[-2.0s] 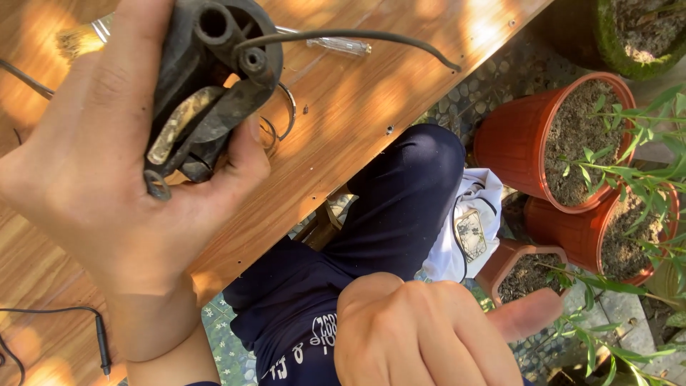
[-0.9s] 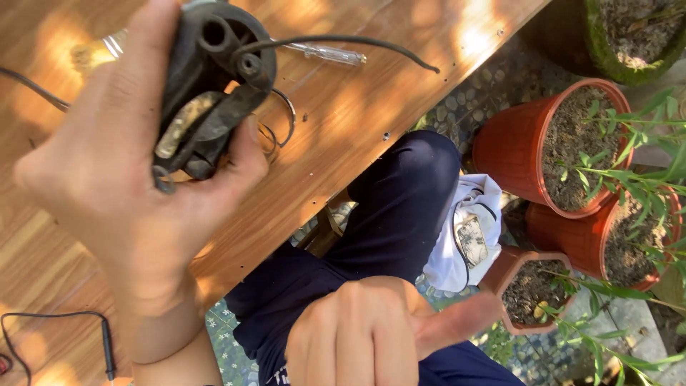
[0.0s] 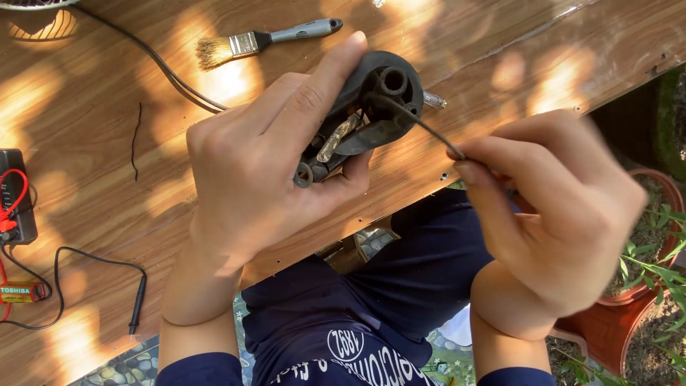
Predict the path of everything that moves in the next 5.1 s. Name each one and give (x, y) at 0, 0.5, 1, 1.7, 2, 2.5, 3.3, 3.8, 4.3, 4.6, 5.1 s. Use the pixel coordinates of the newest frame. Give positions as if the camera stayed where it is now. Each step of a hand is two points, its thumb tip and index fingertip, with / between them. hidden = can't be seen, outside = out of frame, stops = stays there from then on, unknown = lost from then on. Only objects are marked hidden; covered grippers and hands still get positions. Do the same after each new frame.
black plastic fan neck housing with wire: (362, 116) (368, 108) (365, 105) (369, 105) (371, 107) (372, 106) (366, 106) (361, 90) (361, 98) (365, 91) (380, 92)
gray plastic link arm: (303, 175) (303, 170) (303, 169) (312, 166) (318, 168) (323, 166) (300, 165) (224, 115) (163, 79) (173, 102) (309, 153)
left hand: (359, 120)/(353, 45) (363, 109)/(355, 36) (362, 114)/(355, 33) (352, 121)/(359, 34) (355, 124)/(355, 38) (356, 124)/(359, 38) (386, 147)/(349, 37) (323, 181)/outside (159, 93)/(218, 95) (229, 106)/(221, 103) (370, 161)/(297, 108)
right hand: (467, 154)/(463, 152) (432, 157)/(451, 154) (433, 142)/(456, 141) (393, 161)/(411, 163) (413, 147)/(443, 165) (403, 145)/(429, 160) (392, 155)/(430, 91) (327, 162)/(346, 131) (320, 165)/(351, 131) (326, 160)/(351, 133) (357, 162)/(343, 149)

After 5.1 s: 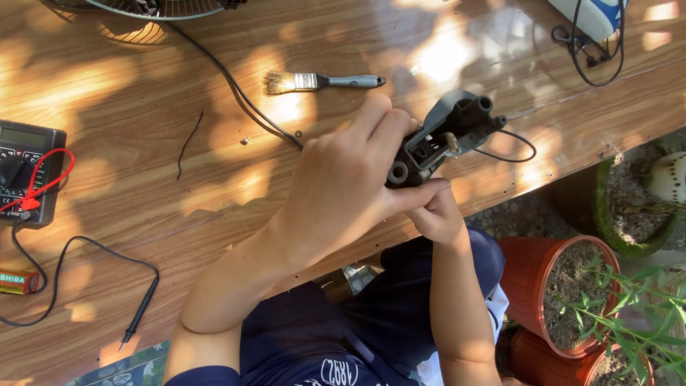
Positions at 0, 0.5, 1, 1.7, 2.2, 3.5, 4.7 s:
black plastic fan neck housing with wire: (442, 137) (414, 141) (413, 152) (398, 159) (397, 170) (415, 155) (392, 149)
left hand: (442, 184)/(402, 136) (394, 334)/(385, 308) outside outside outside outside (333, 301)/(324, 304)
right hand: (398, 191)/(386, 179) (393, 183)/(401, 133) (389, 192)/(399, 147) (384, 192)/(402, 152) (385, 195)/(404, 155) (379, 192)/(399, 149) (365, 189)/(399, 135)

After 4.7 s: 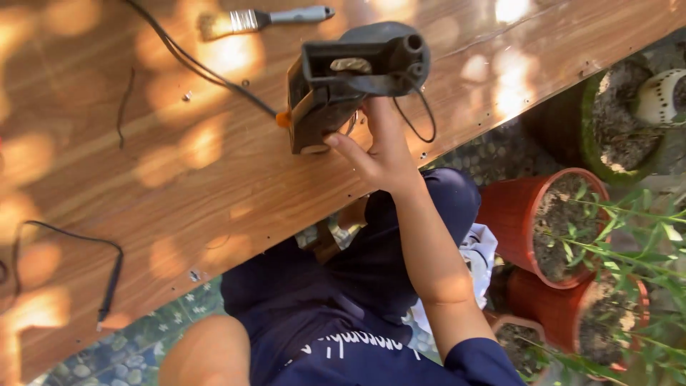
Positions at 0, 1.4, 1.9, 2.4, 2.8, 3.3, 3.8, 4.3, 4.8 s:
black plastic fan neck housing with wire: (348, 80) (351, 73) (357, 86) (375, 88) (344, 54) (344, 55) (365, 76) (372, 93) (381, 89)
gray plastic link arm: hidden hidden (240, 125) (276, 108) (258, 95) (261, 102) (253, 85) (238, 18) (308, 78)
clear-handled tester screwdriver: hidden (347, 38) (347, 38) (347, 38) (339, 29) outside hidden hidden hidden
right hand: (327, 131)/(353, 63) (340, 125)/(345, 83) (342, 132)/(341, 89) (356, 113)/(357, 84) (373, 69)/(379, 44) (420, 46)/(433, 28) (409, 113)/(379, 104) (351, 128)/(360, 99) (348, 132)/(355, 109)

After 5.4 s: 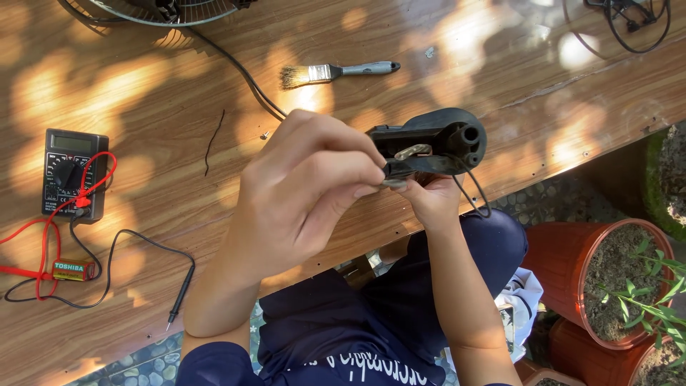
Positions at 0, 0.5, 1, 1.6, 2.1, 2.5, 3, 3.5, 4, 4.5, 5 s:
black plastic fan neck housing with wire: (429, 145) (381, 171) (397, 160) (408, 155) (379, 139) (360, 125) (360, 141) (416, 177) (421, 171) (411, 174) (409, 180)
gray plastic link arm: (391, 180) (403, 215) (410, 206) (390, 196) (361, 161) (349, 136) (348, 167) (414, 204) (424, 199) (425, 204) (425, 211)
clear-handled tester screwdriver: hidden hidden hidden hidden (454, 238) (239, 128) (325, 168) (594, 291) (551, 262) (546, 281) (553, 226)
small silver screw: (264, 136) (264, 136) (264, 136) (264, 136) (264, 136) (309, 148) (386, 167) (499, 195) (482, 190) (486, 192) (484, 181)
left hand: (366, 174)/(378, 175) (391, 226)/(397, 213) (387, 203)/(411, 203) (398, 202)/(421, 176) (335, 156)/(379, 147) (310, 136)/(362, 123) (329, 162)/(369, 154) (385, 197)/(438, 196) (442, 210)/(447, 190) (420, 211)/(445, 195) (415, 217)/(445, 201)
right hand: (396, 180)/(399, 162) (381, 189)/(385, 152) (382, 184)/(388, 164) (389, 172)/(394, 177) (460, 227)/(433, 241) (298, 234)/(308, 243) (312, 253)/(313, 250) (516, 207)/(513, 185) (501, 196)/(487, 181) (497, 205)/(488, 183) (502, 188)/(481, 175)

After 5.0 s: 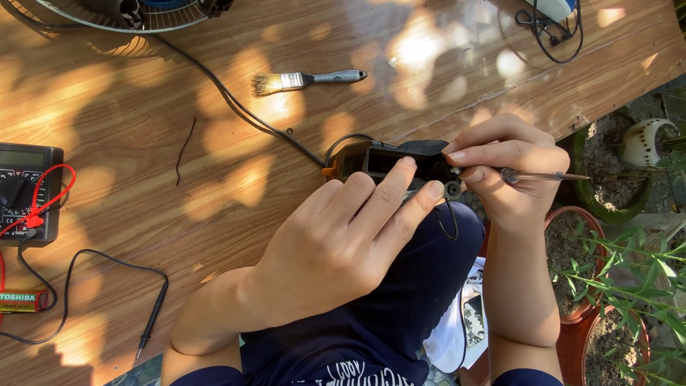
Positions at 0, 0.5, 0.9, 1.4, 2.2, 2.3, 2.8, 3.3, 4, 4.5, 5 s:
black plastic fan neck housing with wire: (399, 166) (401, 164) (402, 149) (374, 128) (406, 142) (406, 140) (397, 149) (400, 149) (399, 145) (399, 143) (403, 148)
gray plastic link arm: (415, 193) (415, 190) (401, 172) (371, 151) (407, 171) (405, 171) (408, 176) (385, 182) (394, 169) (404, 177) (429, 207)
clear-handled tester screwdriver: (536, 176) (598, 173) (554, 151) (509, 141) (523, 175) (523, 175) (516, 181) (516, 177) (517, 174) (514, 176) (523, 173)
small silver screw: (456, 170) (506, 158) (468, 133) (433, 110) (454, 134) (452, 134) (444, 141) (445, 138) (446, 133) (444, 136) (452, 134)
left hand: (407, 199)/(432, 183) (399, 187)/(431, 182) (421, 183)/(424, 160) (373, 139)/(397, 128) (409, 179)/(416, 134) (405, 177)/(410, 133) (383, 175)/(413, 158) (389, 187)/(384, 150) (369, 176)/(389, 160) (401, 181)/(402, 174) (429, 208)/(442, 214)
right hand: (475, 172)/(455, 163) (526, 159)/(504, 144) (480, 135)/(476, 122) (439, 114)/(444, 101) (466, 138)/(466, 128) (464, 138)/(464, 128) (457, 145)/(457, 135) (455, 142)/(456, 132) (458, 138)/(457, 128) (456, 142)/(456, 133) (466, 138)/(462, 130)

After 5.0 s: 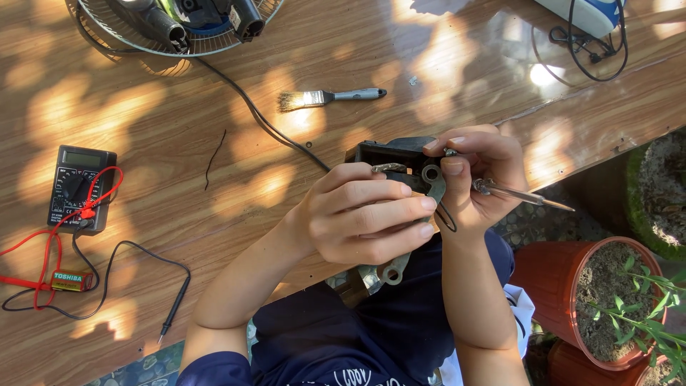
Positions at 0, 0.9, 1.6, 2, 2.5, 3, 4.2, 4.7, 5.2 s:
clear-handled tester screwdriver: (519, 195) (578, 179) (555, 158) (553, 158) (546, 204) (515, 218) (500, 233) (508, 227) (529, 214)
small silver screw: (449, 152) (480, 164) (458, 175) (455, 170) (460, 176) hidden hidden hidden hidden
left hand: (416, 224)/(428, 231) (414, 212)/(416, 223) (422, 217)/(417, 227) (417, 211)/(419, 222) (418, 211)/(418, 219) (432, 188)/(433, 200) (410, 176)/(426, 199) (423, 180)/(425, 198) (431, 184)/(426, 196)
right hand: (459, 157)/(460, 148) (496, 165)/(481, 154) (470, 171)/(458, 166) (467, 163)/(457, 158) (470, 171)/(462, 166) (466, 170)/(454, 154) (463, 167)/(462, 160) (472, 172)/(465, 146) (472, 168)/(462, 147)

